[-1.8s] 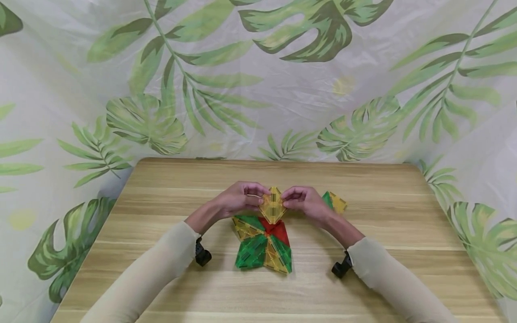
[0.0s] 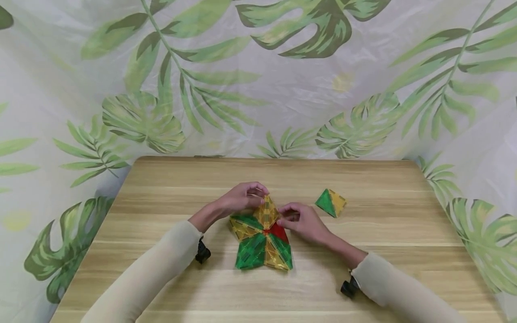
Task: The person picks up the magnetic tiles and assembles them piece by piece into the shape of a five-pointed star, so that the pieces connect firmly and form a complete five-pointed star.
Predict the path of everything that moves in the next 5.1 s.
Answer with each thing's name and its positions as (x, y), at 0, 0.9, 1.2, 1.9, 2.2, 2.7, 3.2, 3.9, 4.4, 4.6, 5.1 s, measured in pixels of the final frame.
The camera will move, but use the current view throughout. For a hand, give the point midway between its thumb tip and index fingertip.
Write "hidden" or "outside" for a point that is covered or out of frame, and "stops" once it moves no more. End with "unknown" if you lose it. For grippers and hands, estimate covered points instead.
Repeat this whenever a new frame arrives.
yellow magnetic tile pyramid: (267, 213) (259, 214) (253, 214) (239, 214) stops
left hand: (257, 198) (248, 201) (238, 204) (278, 188) (297, 189) (304, 198) (306, 201) stops
right hand: (268, 217) (275, 233) (279, 225) (310, 201) (330, 197) (333, 198) (329, 201) (326, 203) (326, 203) (326, 204) (321, 202)

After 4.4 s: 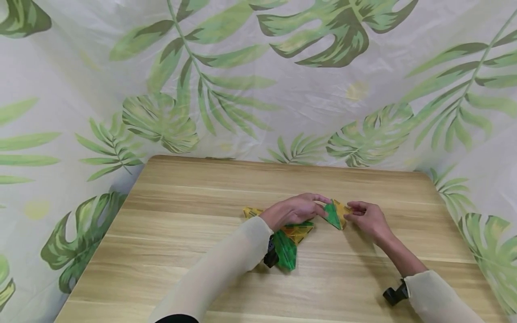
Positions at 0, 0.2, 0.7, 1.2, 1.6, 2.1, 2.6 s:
green and yellow magnetic tile pyramid: (337, 214) (337, 214) (333, 214) (319, 203) (299, 201) (284, 203) (279, 206)
left hand: (320, 209) (320, 209) (318, 207) (300, 198) (280, 194) (267, 196) (263, 199)
right hand: (335, 210) (335, 211) (330, 208) (318, 202) (299, 202) (284, 203) (278, 207)

